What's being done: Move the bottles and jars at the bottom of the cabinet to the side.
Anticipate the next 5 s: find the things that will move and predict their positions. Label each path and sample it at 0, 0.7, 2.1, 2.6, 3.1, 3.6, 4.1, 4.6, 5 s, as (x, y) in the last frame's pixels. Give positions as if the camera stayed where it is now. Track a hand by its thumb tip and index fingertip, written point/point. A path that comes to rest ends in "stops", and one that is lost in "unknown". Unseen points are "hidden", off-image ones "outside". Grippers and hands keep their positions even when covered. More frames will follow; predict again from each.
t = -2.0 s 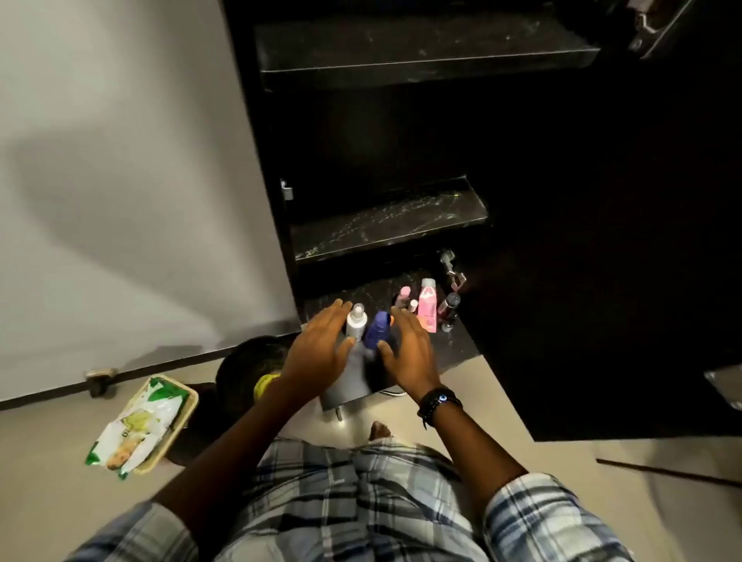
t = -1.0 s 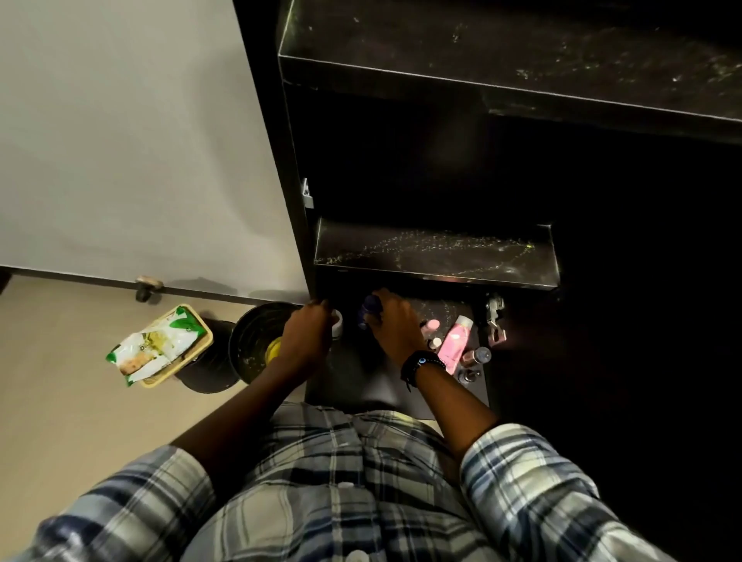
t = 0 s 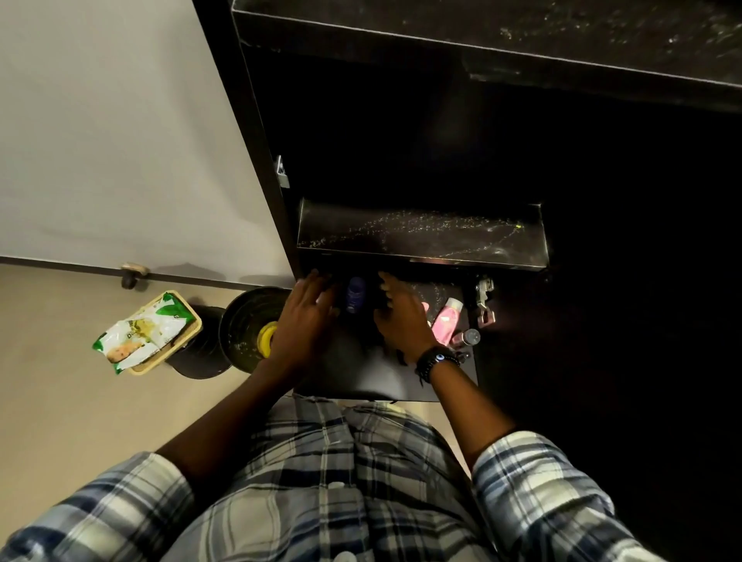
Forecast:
tiny white-capped bottle: (424, 327) (425, 327) (353, 321) (337, 320) stops
peach oval-topped container: hidden (417, 352) (417, 352) (417, 352) (407, 357) (348, 359) (336, 360) (320, 357) (314, 356)
small black glass jar: (458, 358) (458, 358) (458, 358) (458, 358) (458, 358) (458, 358) (456, 358) (379, 352) (343, 348)
left hand: (338, 310)/(336, 283) (388, 344)/(398, 325) (317, 336)/(314, 336) (318, 335)/(316, 329) (322, 358)/(303, 327) (357, 368)/(347, 347) (343, 362)/(335, 345) (326, 362)/(321, 348) (318, 354)/(316, 356)
right hand: (382, 312)/(383, 274) (430, 330)/(420, 319) (359, 325)/(360, 320) (343, 328)/(346, 317) (408, 360)/(409, 346) (353, 363)/(351, 349) (459, 370)/(455, 347) (394, 353)/(383, 347) (351, 348)/(345, 349)

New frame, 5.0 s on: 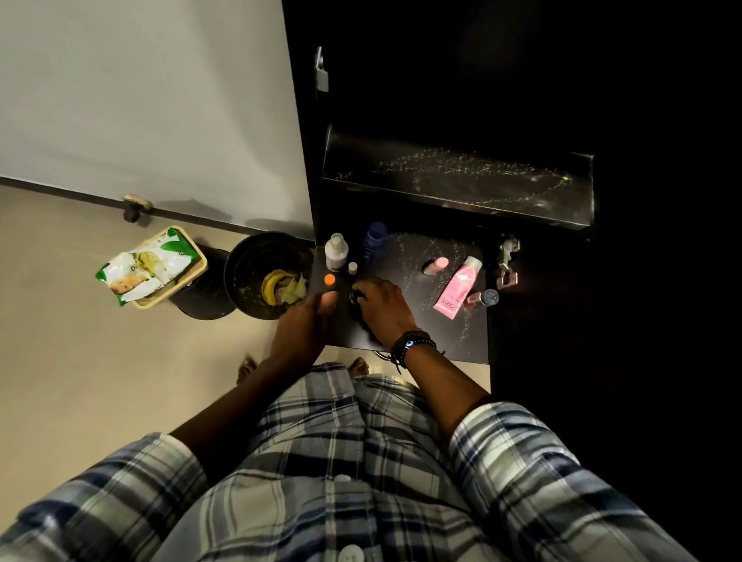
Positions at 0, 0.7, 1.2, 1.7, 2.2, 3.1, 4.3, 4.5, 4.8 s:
small pink-capped bottle: (436, 267) (442, 262) (421, 268) (360, 283) stops
pink tube with white cap: (458, 287) (458, 287) (458, 287) (458, 287) (460, 281) (388, 283) (380, 282) stops
bottle with shiny dark cap: (483, 298) (483, 298) (483, 298) (483, 298) (483, 298) (483, 298) (465, 288) (405, 298) (361, 318)
left hand: (332, 300)/(329, 302) (331, 310)/(318, 289) (328, 317)/(316, 294) (325, 315)/(311, 288) (327, 318)/(314, 289) (332, 315)/(320, 288) (340, 310)/(330, 278) (337, 309)/(326, 283) (327, 323)/(323, 295)
right hand: (366, 297)/(358, 298) (409, 279)/(406, 262) (428, 276)/(424, 272) (367, 288)/(359, 284) (438, 297)/(447, 304) (394, 310)/(395, 307) (470, 292)/(472, 283) (404, 306)/(407, 287) (361, 324)/(362, 312)

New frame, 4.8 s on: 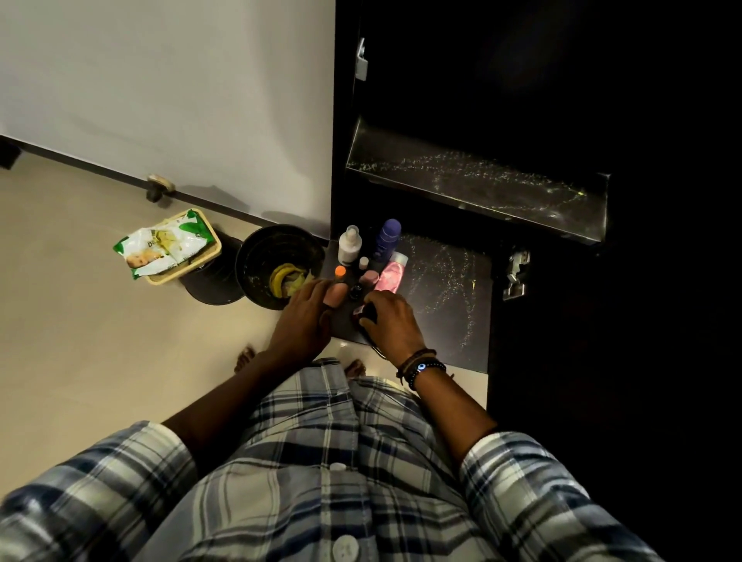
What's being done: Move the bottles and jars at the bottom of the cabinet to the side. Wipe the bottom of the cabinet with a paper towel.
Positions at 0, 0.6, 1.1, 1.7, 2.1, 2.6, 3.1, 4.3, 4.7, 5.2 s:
pale yellow paper wipe: hidden hidden hidden hidden hidden (161, 237) (148, 238) (196, 252) (301, 264) (468, 300)
left hand: (333, 312)/(331, 284) (322, 316)/(317, 280) (247, 306)/(241, 275) (117, 279)/(98, 256) (142, 274)/(129, 261) (159, 279)/(147, 264) (150, 275)/(138, 260) (183, 253)/(186, 245) (294, 264)/(296, 254) (467, 249)/(480, 231)
right hand: (365, 317)/(368, 306) (354, 324)/(360, 291) (286, 272)/(289, 253) (165, 261)/(165, 237) (168, 263)/(162, 246) (176, 252)/(174, 245) (154, 256)/(157, 246) (210, 264)/(217, 246) (299, 284)/(308, 259) (461, 310)/(469, 295)

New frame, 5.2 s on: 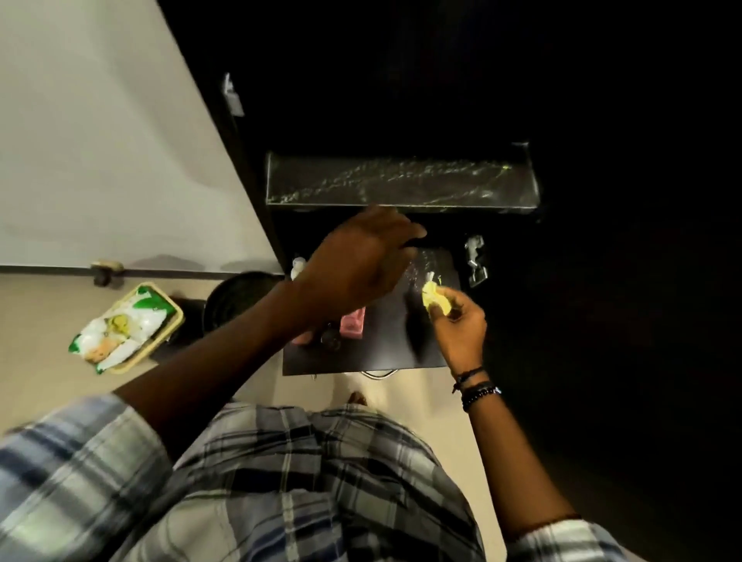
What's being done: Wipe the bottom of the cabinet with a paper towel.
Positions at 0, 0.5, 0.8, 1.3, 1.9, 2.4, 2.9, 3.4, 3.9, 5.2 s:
pale yellow paper wipe: (435, 297) (417, 275) (438, 243) (445, 255) (446, 298) (445, 289) (436, 249) (446, 275) (395, 292) (414, 341)
left hand: (408, 250)/(417, 229) (436, 209)/(467, 187) (432, 210)/(471, 183) (431, 208)/(467, 188) (433, 209)/(465, 192) (432, 210)/(464, 192) (435, 206)/(462, 187) (437, 205)/(461, 181) stops
right hand: (431, 309)/(434, 291) (404, 299)/(409, 287) (417, 262)/(427, 246) (430, 271)/(436, 271) (425, 322)/(440, 297) (427, 313)/(441, 293) (418, 268)/(430, 251) (430, 293)/(442, 280) (389, 324)/(388, 303) (404, 381)/(409, 346)

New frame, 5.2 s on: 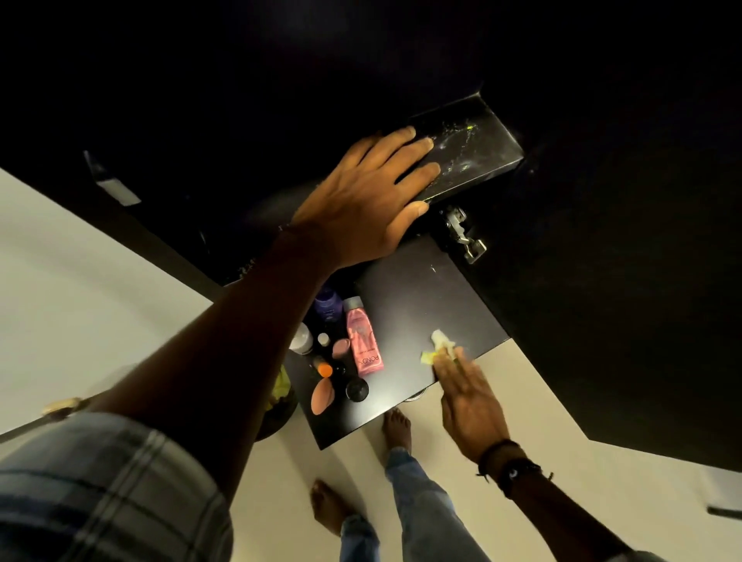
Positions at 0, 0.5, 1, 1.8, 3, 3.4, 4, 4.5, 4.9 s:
pale yellow paper wipe: (439, 348) (412, 349) (401, 246) (344, 272) (410, 287) (414, 239) (442, 307) (432, 351) (423, 362)
left hand: (421, 200)/(428, 159) (421, 199)/(429, 158) (422, 199)/(428, 156) (418, 203)/(423, 158) (422, 203)/(423, 157) (420, 202)/(424, 154) (422, 205)/(424, 147) (356, 418)/(340, 375) (338, 434)/(310, 395)
right hand: (449, 394)/(436, 355) (421, 396)/(409, 356) (413, 274)/(412, 251) (375, 292)/(357, 275) (417, 326)/(413, 315) (415, 262)/(410, 255) (447, 329)/(441, 317) (434, 372)/(430, 367) (429, 391)/(420, 384)

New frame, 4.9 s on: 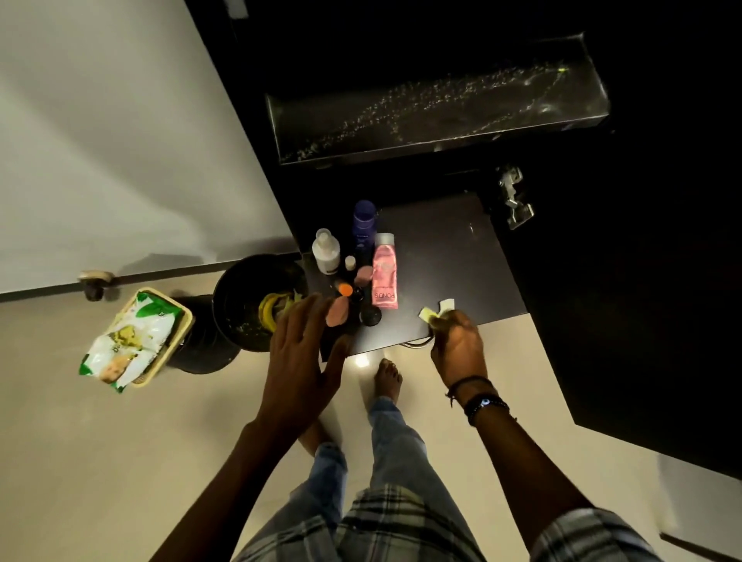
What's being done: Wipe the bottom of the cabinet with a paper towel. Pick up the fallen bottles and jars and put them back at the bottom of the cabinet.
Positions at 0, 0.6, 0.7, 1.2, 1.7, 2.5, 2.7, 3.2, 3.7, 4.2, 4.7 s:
peach oval-topped container: (337, 312) (337, 312) (337, 312) (337, 312) (337, 309) (337, 309) (337, 310) (338, 309) (358, 317) (463, 273) (487, 261)
bottle with shiny dark cap: (369, 313) (369, 313) (369, 313) (369, 313) (369, 313) (369, 313) (369, 313) (369, 313) (386, 312) (521, 280) (515, 275)
pale yellow paper wipe: (437, 312) (380, 81) (369, 92) (377, 324) (404, 314) (365, 64) (389, 79) stops
left hand: (350, 340)/(331, 303) (351, 338)/(331, 299) (350, 340)/(329, 302) (348, 329)/(333, 296) (345, 319)/(332, 290) (342, 326)/(330, 293) (344, 326)/(331, 294) (352, 315)/(339, 287) (362, 333)/(358, 298) (477, 269)/(467, 262) (415, 309)/(397, 298)
right hand: (437, 338)/(430, 329) (396, 124)/(383, 82) (380, 124)/(385, 70) (367, 338)/(377, 282) (389, 318)/(397, 282) (352, 99)/(401, 21) (404, 158)/(443, 83) (398, 267)/(400, 235) (377, 322)/(379, 305) (508, 288)/(522, 273) (498, 287)/(520, 286)

